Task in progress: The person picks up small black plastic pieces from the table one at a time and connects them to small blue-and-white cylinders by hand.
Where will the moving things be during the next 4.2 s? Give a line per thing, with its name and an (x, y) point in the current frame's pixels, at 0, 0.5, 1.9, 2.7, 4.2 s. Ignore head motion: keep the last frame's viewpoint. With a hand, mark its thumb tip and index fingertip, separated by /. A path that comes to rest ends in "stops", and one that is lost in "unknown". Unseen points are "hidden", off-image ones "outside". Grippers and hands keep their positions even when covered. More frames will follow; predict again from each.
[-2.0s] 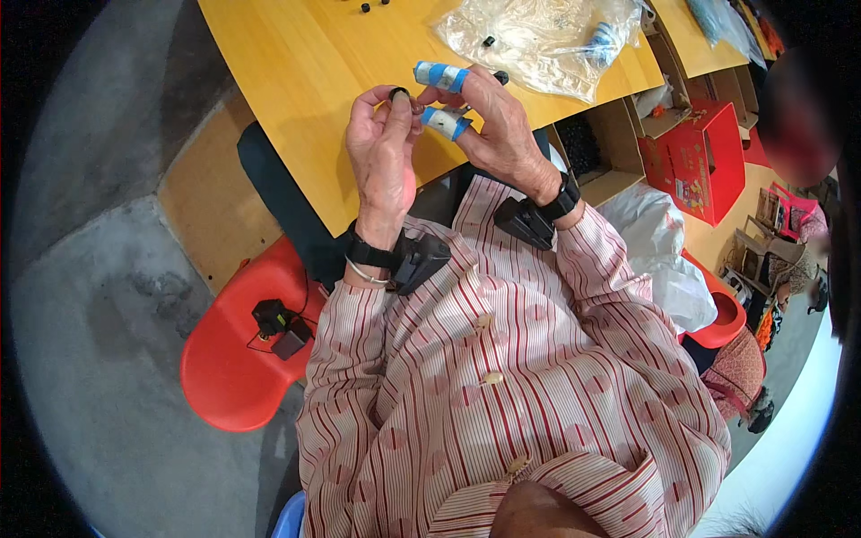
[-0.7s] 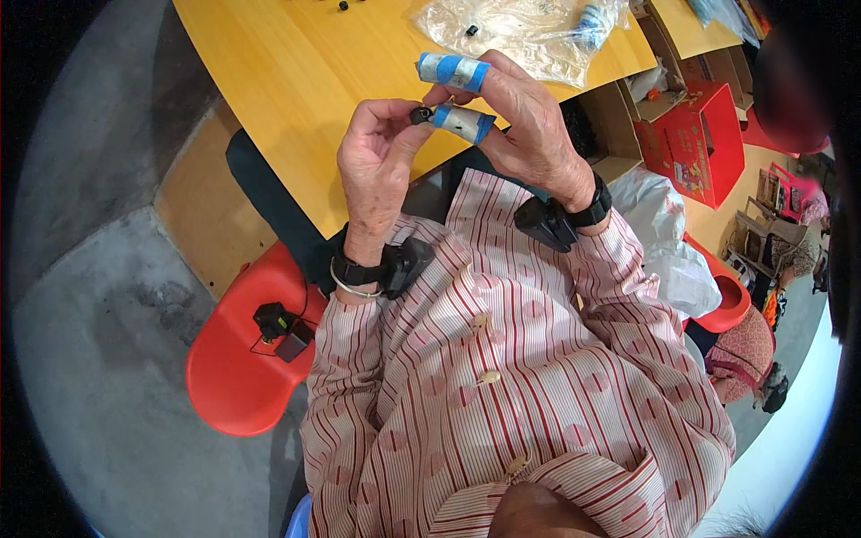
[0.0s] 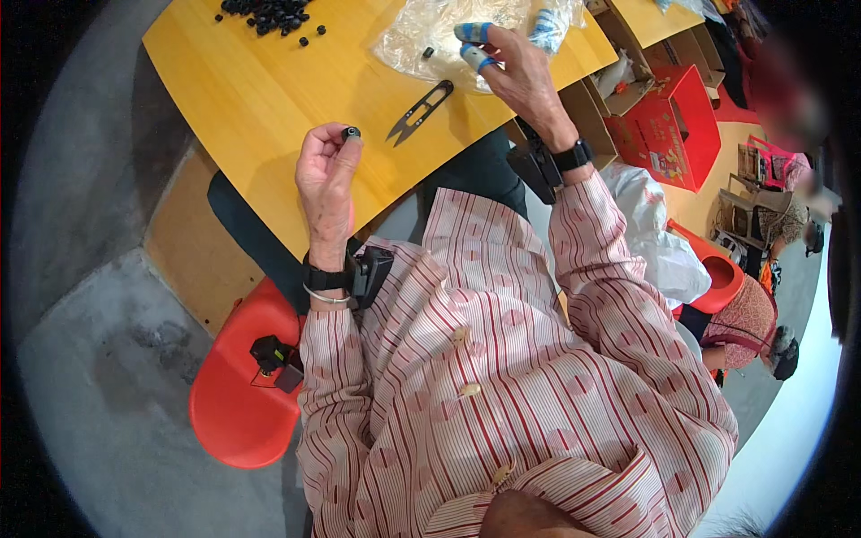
small black plastic piece: (351, 133) (362, 132) (357, 120) (364, 120) (401, 155)
small black plastic piece: (428, 52) hidden (377, 142) (380, 140) hidden
left hand: (358, 140)/(347, 128) (369, 141)/(357, 129) (359, 129)/(350, 116) (365, 128)/(358, 113) (410, 160)/(401, 139)
right hand: (470, 53)/(470, 40) (435, 57)/(432, 39) (405, 147)/(387, 113) (403, 145)/(386, 106) (427, 152)/(408, 115)

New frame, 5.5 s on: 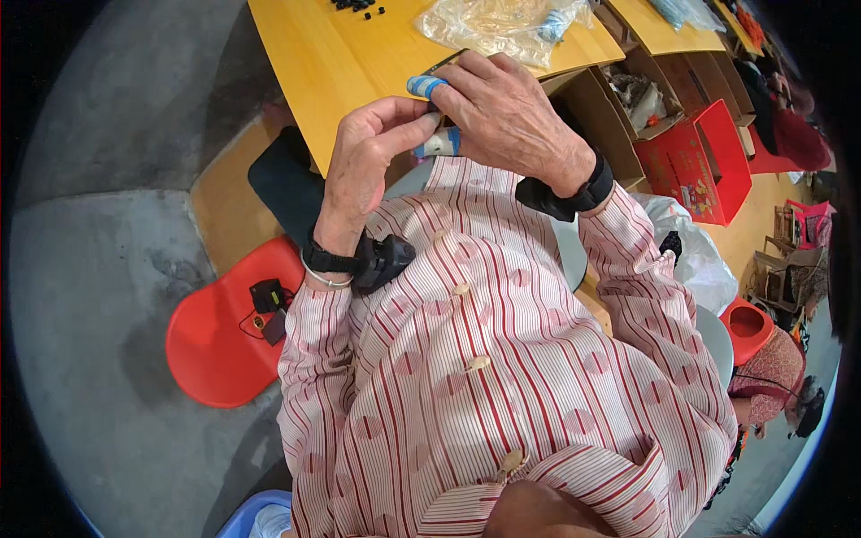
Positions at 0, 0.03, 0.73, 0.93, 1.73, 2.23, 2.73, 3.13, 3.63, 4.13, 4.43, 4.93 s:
left hand: (427, 118)/(437, 112) (428, 117)/(437, 112) (438, 118)/(447, 118) (438, 119)/(450, 118) (438, 123)/(448, 125) (446, 125)/(453, 127) (429, 112)/(450, 129) (448, 145)/(434, 90) (435, 149)/(423, 102) (432, 146)/(438, 138) (438, 136)/(446, 130) (443, 134)/(447, 133)
right hand: (453, 119)/(443, 96) (454, 121)/(444, 98) (457, 125)/(450, 101) (455, 129)/(448, 105) (460, 137)/(458, 114) (461, 138)/(464, 114) (455, 146)/(472, 118) (450, 148)/(468, 119) (444, 151)/(463, 124) (458, 152)/(460, 127) (462, 135)/(469, 125) (461, 140)/(464, 122)

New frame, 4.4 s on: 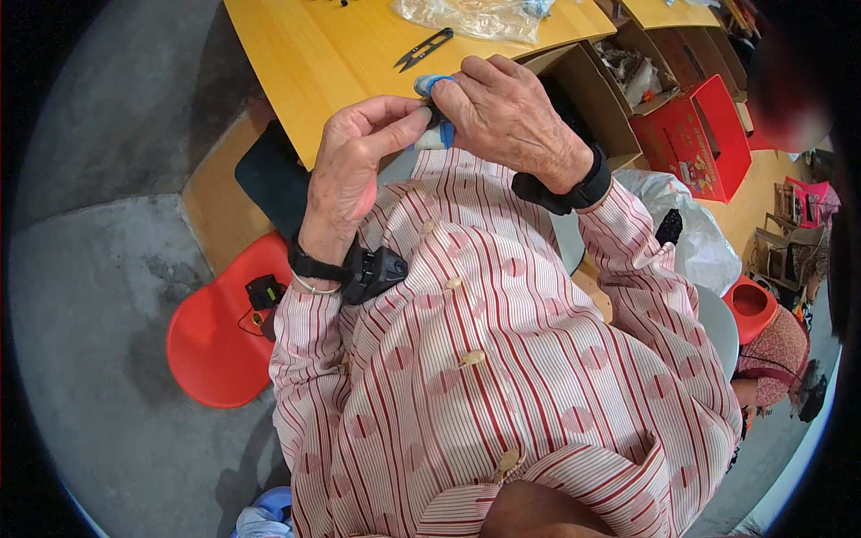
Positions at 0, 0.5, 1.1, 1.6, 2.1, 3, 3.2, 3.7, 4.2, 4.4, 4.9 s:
small black plastic piece: (433, 116) (433, 117) (433, 114) hidden hidden (437, 120) (433, 128) (423, 141) (413, 141) (411, 140) hidden
left hand: (419, 117)/(429, 111) (425, 115)/(430, 114) (423, 113)/(431, 116) (426, 114)/(436, 117) (426, 115)/(433, 117) (415, 118)/(417, 104) (444, 173)/(422, 81) (437, 186)/(440, 100) (429, 180)/(433, 104) (429, 177)/(432, 102) (404, 142)/(406, 132)
right hand: (446, 116)/(453, 104) (446, 121)/(448, 102) (444, 114)/(452, 104) (449, 120)/(457, 106) (442, 131)/(444, 105) (439, 134)/(444, 109) (434, 144)/(439, 116) (421, 162)/(420, 124) (425, 164)/(421, 127) (412, 162)/(417, 122) (424, 143)/(426, 119)

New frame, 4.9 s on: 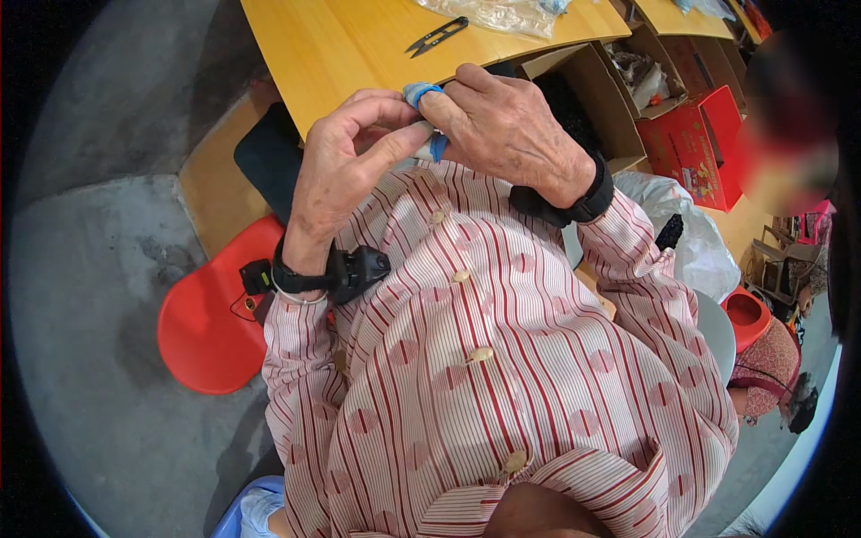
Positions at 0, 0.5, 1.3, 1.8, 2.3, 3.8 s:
small black plastic piece: hidden hidden (427, 102) (431, 104) (434, 106) (430, 131)
left hand: (418, 131)/(419, 121) (419, 118)/(420, 112) (414, 104)/(428, 106) (424, 103)/(433, 105) (417, 105)/(426, 111) (443, 175)/(432, 97)
right hand: (437, 133)/(441, 109) (437, 119)/(446, 99) (454, 120)/(445, 90) (450, 126)/(443, 92) (450, 131)/(448, 96) (442, 155)/(448, 119)

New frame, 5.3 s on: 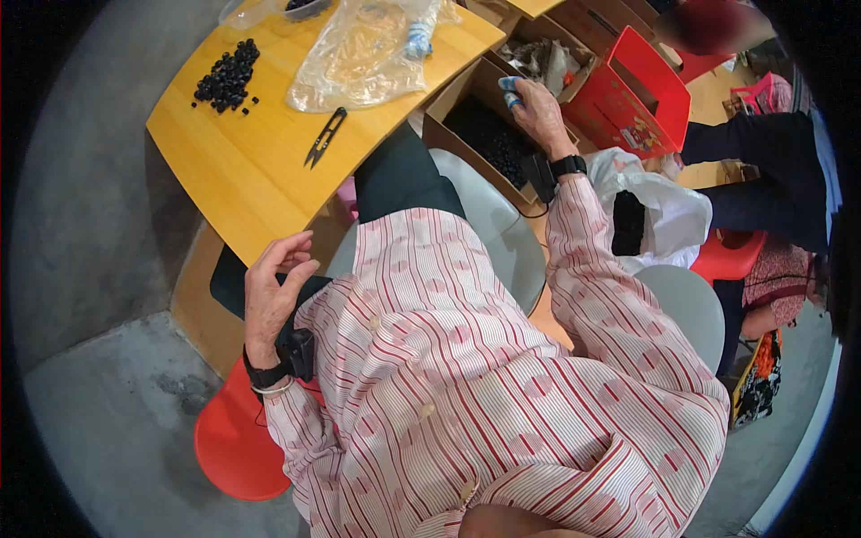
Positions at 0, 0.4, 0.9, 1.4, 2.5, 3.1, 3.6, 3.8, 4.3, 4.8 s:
left hand: (309, 265)/(304, 237) (321, 245)/(318, 220) (328, 224)/(325, 202) (340, 209)/(340, 188) (246, 183)/(255, 168) (262, 168)/(270, 161) (266, 147)/(273, 141) (260, 152)/(266, 144) (237, 152)/(239, 150) (240, 137)/(232, 126)
right hand: (509, 96)/(508, 85) (402, 40)/(393, 28) (385, 52)/(382, 43) (377, 55)/(379, 47) (270, 157)/(265, 133) (276, 163)/(271, 143) (288, 136)/(286, 119) (318, 75)/(317, 58) (382, 65)/(385, 56) (368, 108)/(359, 93)

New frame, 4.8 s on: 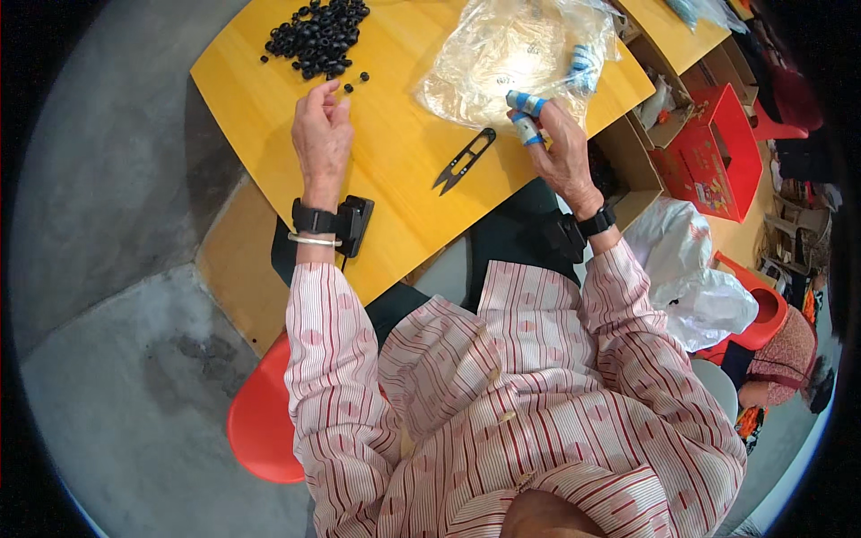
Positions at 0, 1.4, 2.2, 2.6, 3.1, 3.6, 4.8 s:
left hand: (347, 102)/(336, 86) (349, 72)/(342, 67) (421, 146)/(416, 135) (424, 146)/(418, 135) (422, 144)/(416, 134) (423, 145)/(415, 135) (423, 154)/(417, 138)
right hand: (522, 123)/(518, 104) (532, 98)/(533, 81) (518, 81)/(525, 68) (521, 83)/(524, 71) (529, 90)/(512, 66) (524, 73)/(507, 50) (526, 78)/(524, 51)

